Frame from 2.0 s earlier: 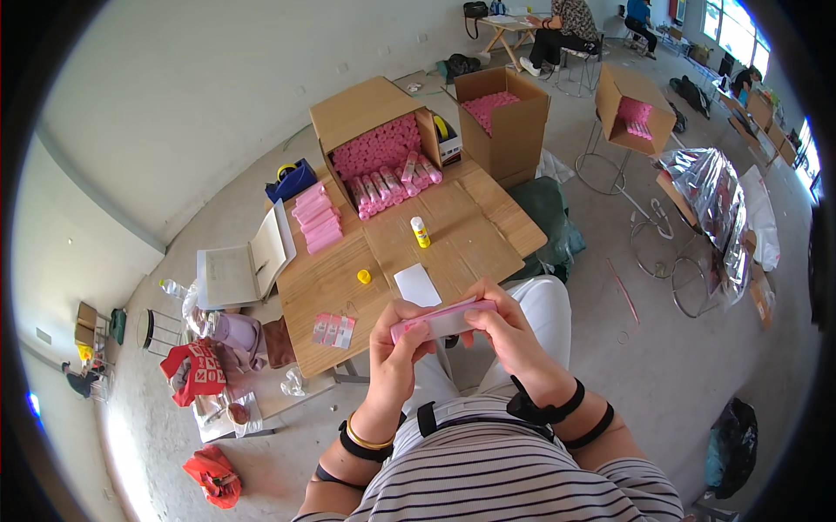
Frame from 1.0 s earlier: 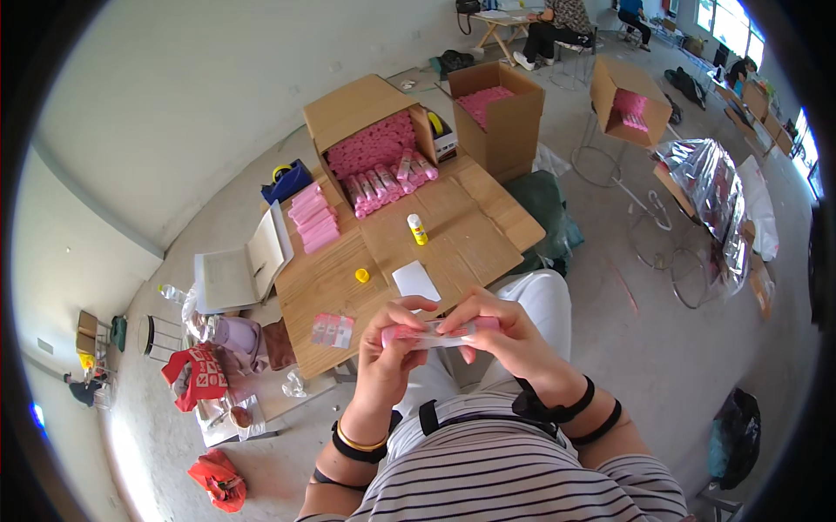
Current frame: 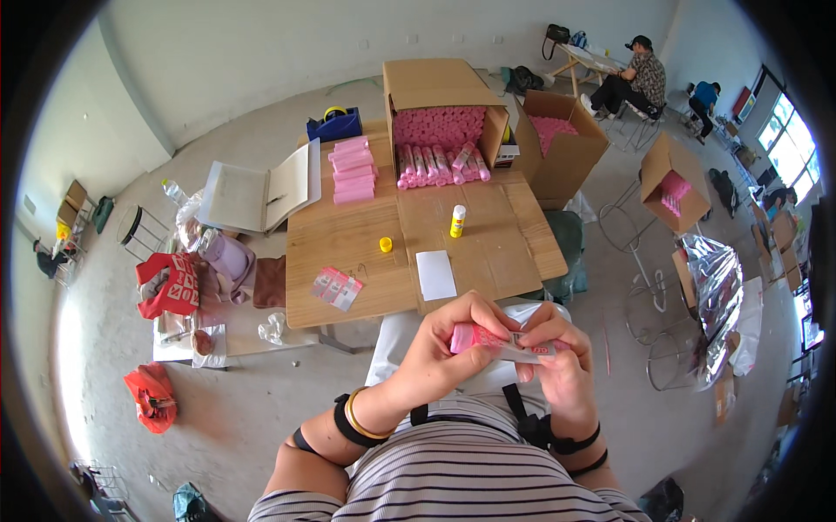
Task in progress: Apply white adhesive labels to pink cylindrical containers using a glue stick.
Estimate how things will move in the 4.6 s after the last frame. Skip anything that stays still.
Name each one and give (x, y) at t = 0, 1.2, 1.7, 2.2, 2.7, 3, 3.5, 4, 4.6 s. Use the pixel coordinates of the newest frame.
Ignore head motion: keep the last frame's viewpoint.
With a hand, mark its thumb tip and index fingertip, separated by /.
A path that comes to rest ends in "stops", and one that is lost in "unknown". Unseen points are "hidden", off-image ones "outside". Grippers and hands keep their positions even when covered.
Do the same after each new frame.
pink roll with label: (509, 345) (487, 329) (479, 322) (415, 279) (405, 273) (408, 271) (422, 303) stops
yellow and white glue stick: (457, 222) (457, 222) (457, 222) (457, 222) (459, 225) (461, 240) (501, 230) (459, 317) (509, 297)
left hand: (492, 351)/(504, 340) (466, 326)/(473, 309) (445, 313)/(446, 295) (398, 261)/(427, 264) (391, 250)/(429, 256) (390, 248)/(427, 252) (404, 271)/(444, 274) (392, 273)/(431, 262) (393, 268)/(448, 262)
right hand: (544, 353)/(522, 347) (511, 335)/(497, 317) (495, 337)/(498, 321) (464, 268)/(464, 272) (447, 237)/(459, 230) (442, 266)/(444, 248) (472, 251)/(478, 227) (429, 332)/(441, 294) (477, 322)/(482, 289)

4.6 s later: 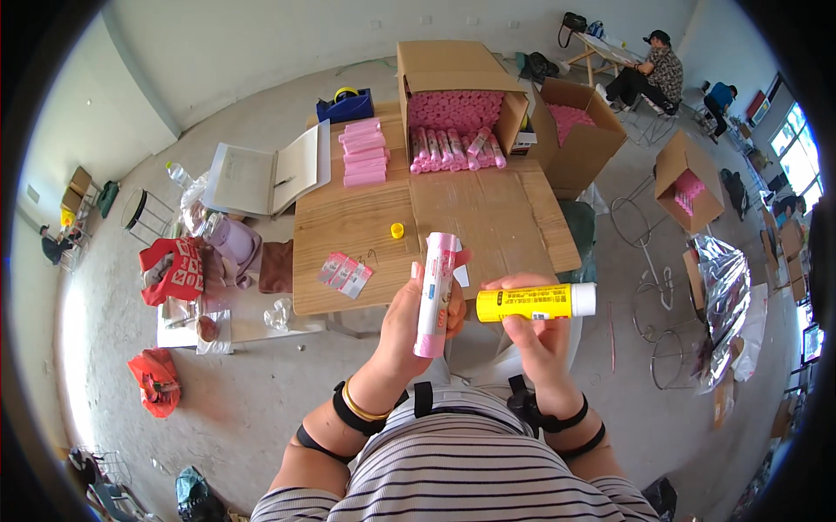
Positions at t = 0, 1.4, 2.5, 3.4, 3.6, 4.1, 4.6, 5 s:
pink roll with label: (436, 295) (451, 311) (223, 260) (356, 268) (373, 250) (411, 253) (441, 258) (673, 254)
yellow and white glue stick: (536, 303) (508, 312) (525, 235) (475, 218) (476, 220) (476, 211) stops
left hand: (410, 263)/(467, 257) (430, 282)/(468, 291) (259, 264)/(258, 233) (356, 261)/(360, 255) (368, 245)/(377, 235) (425, 262)/(429, 250) (449, 297)/(448, 268) (421, 302)/(416, 281)
right hand: (497, 324)/(504, 289) (477, 314)/(491, 280) (506, 240)/(512, 229) (465, 225)/(476, 218) (469, 229)/(479, 222) (459, 247)/(461, 240) (433, 285)/(442, 257) (666, 252)/(662, 228)

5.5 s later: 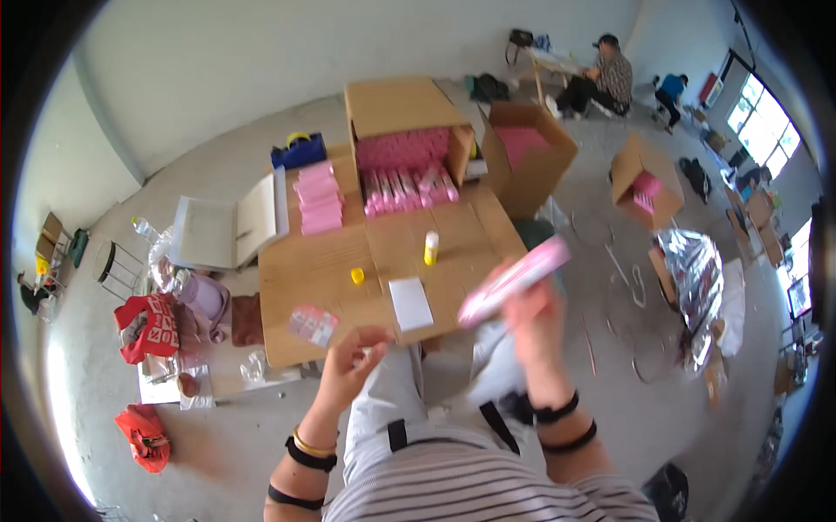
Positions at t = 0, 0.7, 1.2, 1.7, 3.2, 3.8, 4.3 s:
pink roll with label: (515, 281) (443, 321) (420, 342) (407, 359) (410, 350) (422, 353) (423, 349)
left hand: (386, 351)/(385, 337) (443, 373)/(438, 344) (424, 359)/(418, 330) (431, 367)/(412, 352) (427, 359)/(402, 351) (428, 355)/(406, 346) (419, 344)/(402, 337)
right hand: (537, 266)/(535, 248) (444, 329)/(434, 314) (438, 360)/(441, 336) (437, 360)/(442, 351) (438, 363)/(443, 345) (450, 354)/(450, 346) (459, 353)/(459, 338)

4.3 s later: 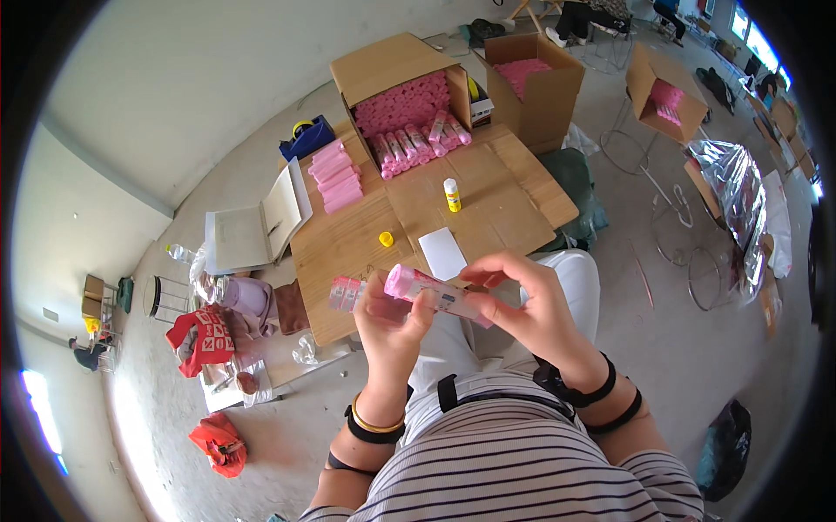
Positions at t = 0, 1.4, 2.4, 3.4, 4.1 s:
pink roll with label: (436, 295) (456, 282) (484, 300) (485, 307) (478, 306)
left hand: (431, 291)/(415, 286) (430, 293)/(422, 276) (450, 313)/(453, 299) (455, 321)/(457, 299) (435, 308)/(449, 300)
right hand: (474, 294)/(472, 278) (506, 289)/(479, 272) (514, 304)/(507, 286) (507, 299)/(505, 289) (496, 295)/(500, 293)

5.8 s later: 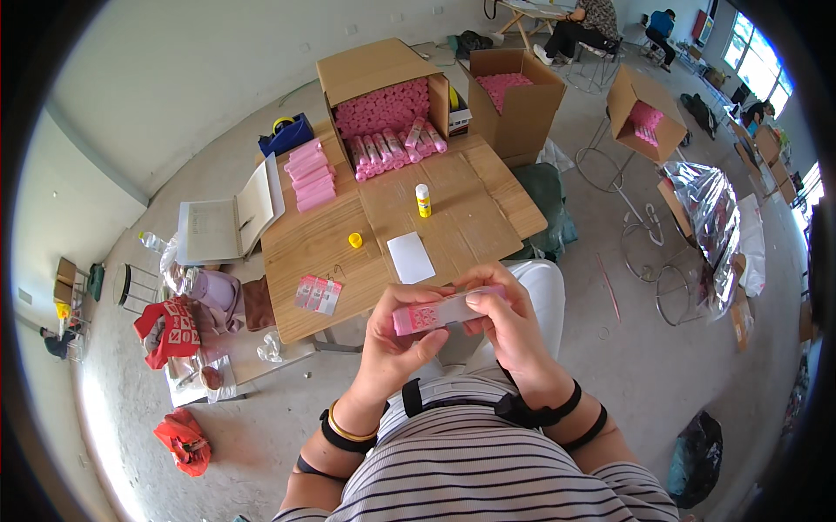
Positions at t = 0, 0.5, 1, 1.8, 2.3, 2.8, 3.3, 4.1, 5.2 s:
pink roll with label: (448, 311) (444, 316) (444, 328) (444, 327) (446, 329) (425, 319) (417, 300) (376, 262) (399, 283)
yellow and white glue stick: (423, 201) (423, 201) (423, 201) (423, 201) (423, 201) (423, 201) (423, 201) (423, 201) (452, 203)
left hand: (446, 333)/(433, 300) (451, 348)/(435, 311) (456, 362)/(435, 322) (431, 350)/(421, 323) (432, 356)/(420, 327) (394, 327)/(386, 303) (383, 283)/(370, 237) (359, 249)/(392, 245) (377, 252)/(422, 273)
right hand: (472, 295)/(461, 287) (476, 303)/(462, 297) (480, 310)/(464, 311) (471, 345)/(456, 318) (474, 342)/(459, 322) (458, 332)/(448, 304) (432, 320)/(425, 291) (432, 221)/(440, 209) (429, 235)/(433, 203)

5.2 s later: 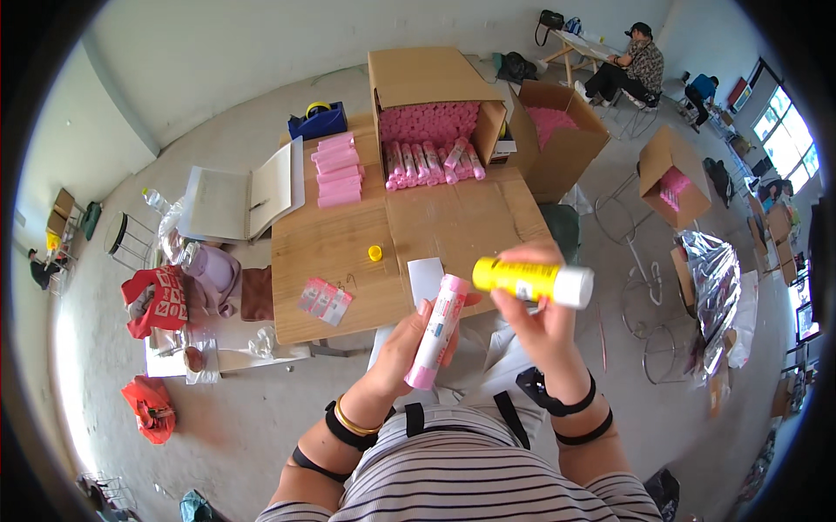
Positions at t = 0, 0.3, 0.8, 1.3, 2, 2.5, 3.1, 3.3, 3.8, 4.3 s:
pink roll with label: (438, 331) (433, 350) (424, 337) (418, 313) (116, 284) (394, 179) (245, 267) (305, 248) (437, 154) (429, 150)
yellow and white glue stick: (532, 281) (549, 295) (482, 370) (511, 308) (519, 268) (520, 277) stops
left hand: (422, 297)/(461, 323) (417, 314)/(472, 311) (395, 305)/(443, 288) (399, 293)/(441, 286) (316, 239)/(313, 216) (414, 198)/(408, 180) (409, 227)/(404, 201) (347, 216)/(360, 206) (442, 166)/(427, 171) (444, 164)/(437, 160)
right hand: (487, 296)/(501, 265) (498, 304)/(518, 270) (443, 372)/(461, 340) (481, 319)/(491, 296) (492, 282)/(498, 274) (497, 287)/(502, 282) (489, 291)/(492, 287) (491, 291)/(494, 287) (492, 293)/(496, 290) (499, 293)/(502, 290)

